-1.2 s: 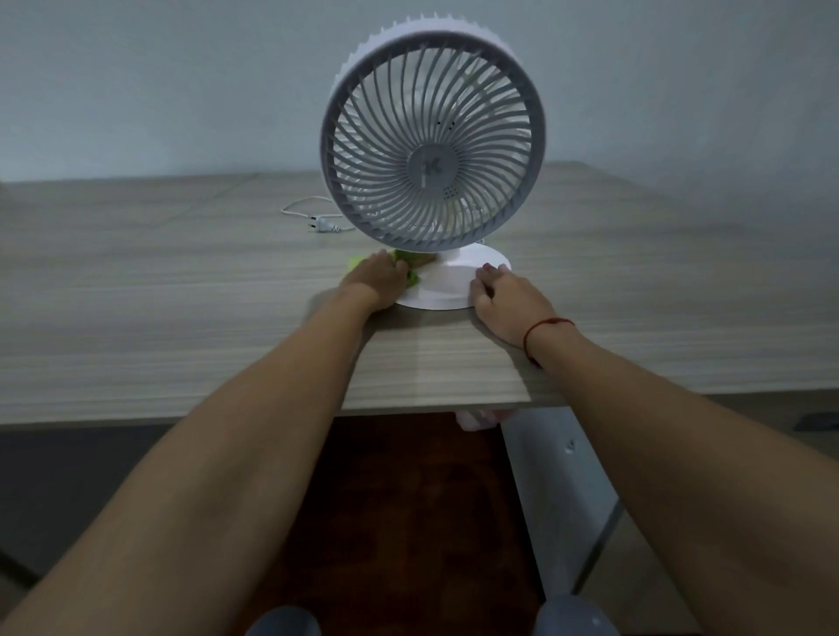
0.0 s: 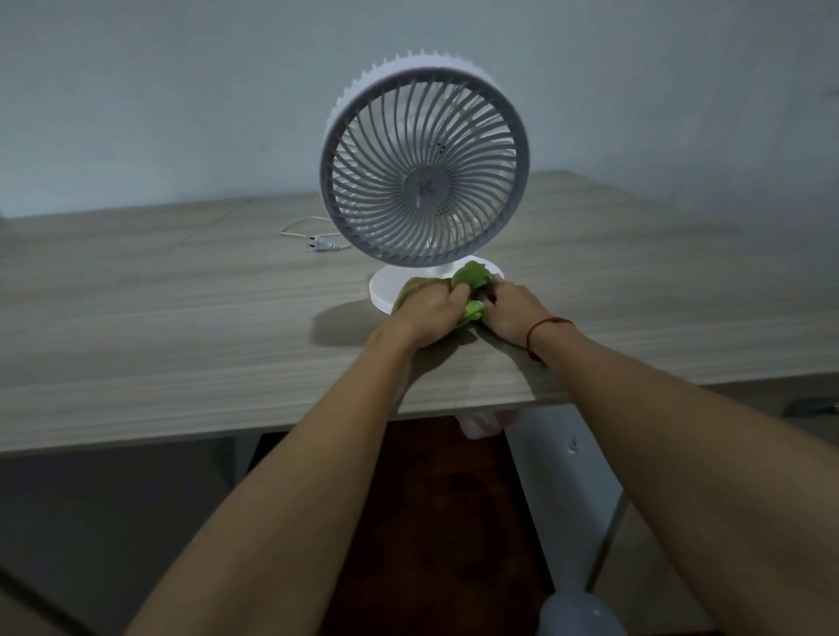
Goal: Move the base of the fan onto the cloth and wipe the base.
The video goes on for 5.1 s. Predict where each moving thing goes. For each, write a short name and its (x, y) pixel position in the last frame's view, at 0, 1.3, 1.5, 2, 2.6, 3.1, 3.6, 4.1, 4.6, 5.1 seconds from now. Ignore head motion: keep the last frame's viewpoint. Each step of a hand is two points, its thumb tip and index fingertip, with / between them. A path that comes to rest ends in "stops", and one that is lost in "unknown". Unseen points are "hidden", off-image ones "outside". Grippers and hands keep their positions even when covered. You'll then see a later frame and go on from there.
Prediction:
green cloth: (465, 286) (470, 291) (456, 293) (445, 299) (442, 312) (437, 330) (407, 322) (202, 321) (186, 358) (189, 360)
left hand: (462, 284)/(459, 310) (392, 290)/(381, 289) (393, 292)/(384, 298) (392, 290)/(380, 286) (421, 297)/(406, 303) (397, 300)/(373, 306) (362, 290)/(360, 296) (153, 289)/(153, 301) (134, 328)/(109, 331) (152, 341)/(155, 329)
right hand: (479, 296)/(485, 291) (473, 271)/(477, 287) (428, 279)/(434, 290) (420, 282)/(420, 297) (447, 298)/(480, 306) (436, 294)/(461, 284) (429, 304)/(423, 298) (225, 311)/(218, 301) (202, 319)/(219, 306) (196, 333)/(215, 315)

